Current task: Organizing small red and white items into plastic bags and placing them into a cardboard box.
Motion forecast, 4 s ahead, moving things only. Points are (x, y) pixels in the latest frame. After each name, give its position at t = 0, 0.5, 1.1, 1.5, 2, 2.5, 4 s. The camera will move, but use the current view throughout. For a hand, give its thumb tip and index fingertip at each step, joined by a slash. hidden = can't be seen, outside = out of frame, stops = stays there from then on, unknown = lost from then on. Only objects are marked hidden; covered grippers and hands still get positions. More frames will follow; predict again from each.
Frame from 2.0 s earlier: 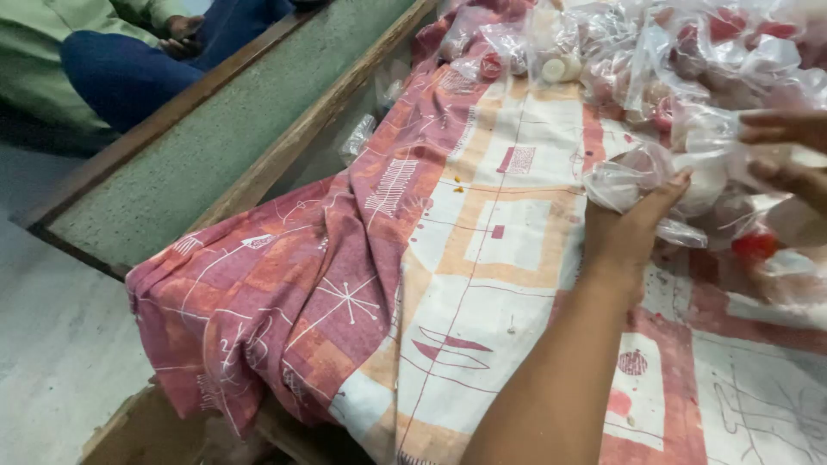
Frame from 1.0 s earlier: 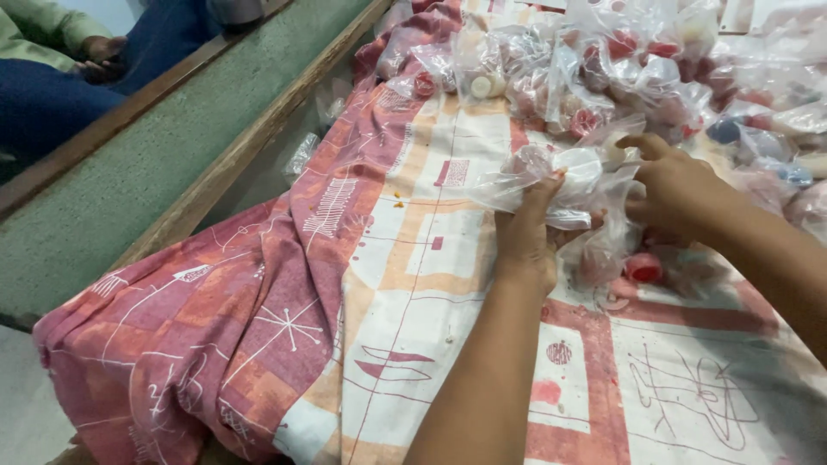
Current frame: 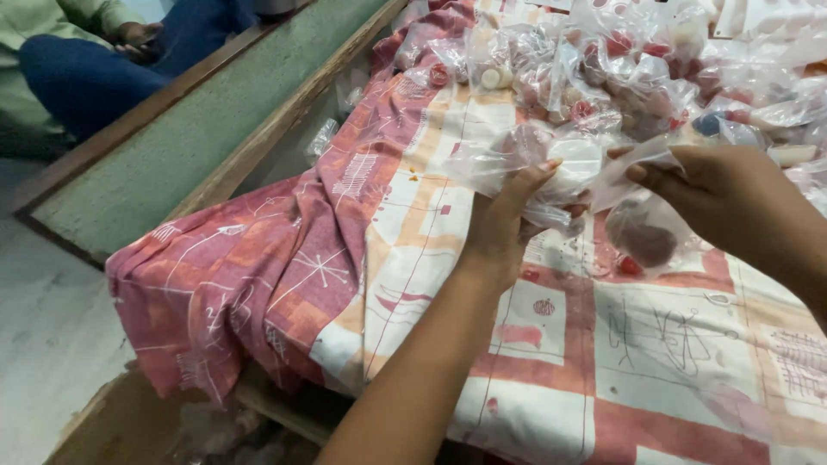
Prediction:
bunch of plastic bags with white and pink items: (543, 168) (177, 354) (23, 413) outside outside (51, 416) (186, 431)
clear plastic bag with reddish items: (642, 217) (472, 316) outside outside outside hidden hidden
small zip bag with pinkish items: hidden (309, 417) outside outside outside outside outside
left hand: (545, 167)/(562, 162) (172, 357)/(237, 326) outside/(80, 376) outside/(26, 382) outside/(44, 382) (1, 460)/(114, 380) (174, 446)/(223, 414)
right hand: (635, 180)/(633, 181) (489, 302)/(476, 275) outside outside outside outside outside

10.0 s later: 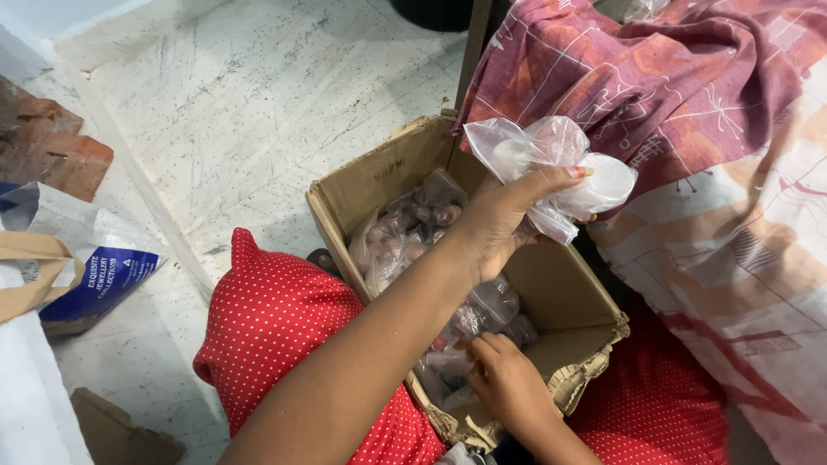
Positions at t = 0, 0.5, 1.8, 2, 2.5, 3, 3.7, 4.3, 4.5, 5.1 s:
bunch of plastic bags with white and pink items: (553, 169) (551, 170) (554, 170) (549, 152) (527, 144) (529, 148) (505, 148) (468, 120) (444, 107) (444, 114)
small zip bag with pinkish items: (446, 364) (446, 366) (448, 353) (450, 352) (476, 334) (504, 296) (531, 294) (506, 288) (489, 263) (461, 266)
left hand: (565, 175)/(579, 175) (566, 177)/(579, 178) (567, 177)/(583, 180) (563, 163)/(579, 166) (546, 148)/(556, 141) (542, 153)/(552, 147) (520, 149)/(531, 146) (481, 121)/(493, 121) (453, 105)/(466, 102) (456, 108)/(467, 111)
right hand: (471, 372)/(460, 348) (471, 373)/(463, 353) (478, 369)/(468, 355) (477, 368)/(467, 353) (515, 331)/(509, 314) (536, 300)/(528, 277) (545, 309)/(550, 277) (536, 306)/(534, 265) (517, 278)/(514, 249) (480, 302)/(472, 287)

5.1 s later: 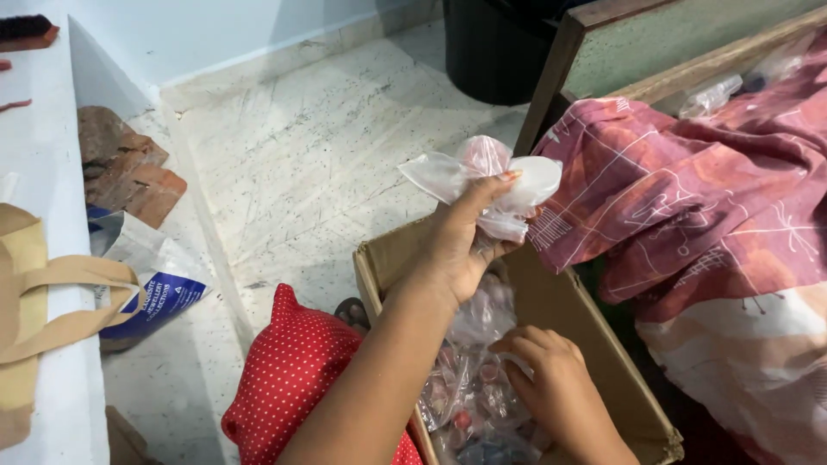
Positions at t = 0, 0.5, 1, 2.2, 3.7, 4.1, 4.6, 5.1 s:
bunch of plastic bags with white and pink items: (488, 183) (524, 265) (561, 343) (526, 244) (551, 368) (532, 375) (479, 447) hidden
small zip bag with white item: hidden (542, 296) (566, 342) (504, 415) hidden hidden hidden hidden
left hand: (501, 181)/(512, 180) (541, 282)/(537, 258) (557, 390)/(560, 342) (549, 233)/(536, 221) (559, 394)/(595, 331) (524, 379)/(546, 334) (532, 347)/(531, 306) (519, 320)/(512, 284)
right hand: (505, 371)/(497, 353) (564, 350)/(563, 321) (570, 352)/(576, 321) (517, 425)/(522, 407) (574, 387)/(535, 354) (558, 395)/(543, 377) (504, 444)/(497, 427) (463, 425)/(459, 413)

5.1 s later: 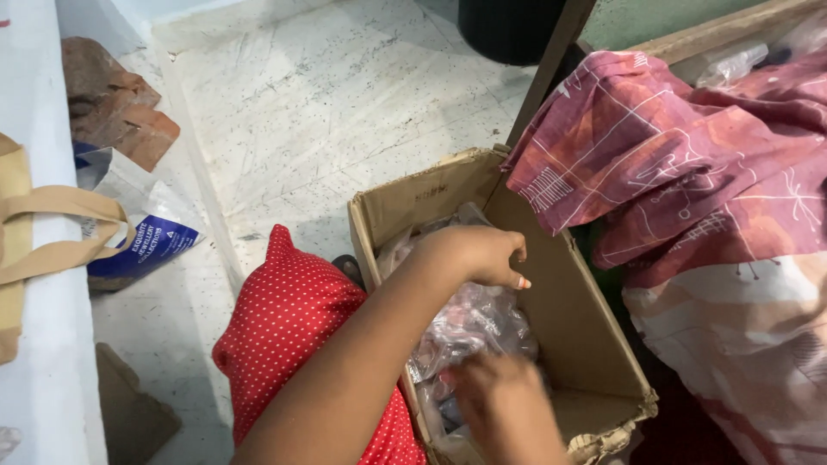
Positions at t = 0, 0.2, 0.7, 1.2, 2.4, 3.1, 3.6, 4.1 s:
left hand: (522, 291)/(517, 256) (522, 299)/(515, 263) (618, 375)/(611, 354) outside outside outside outside outside
right hand: (460, 391)/(456, 378) (445, 434)/(443, 422) outside outside outside outside unknown

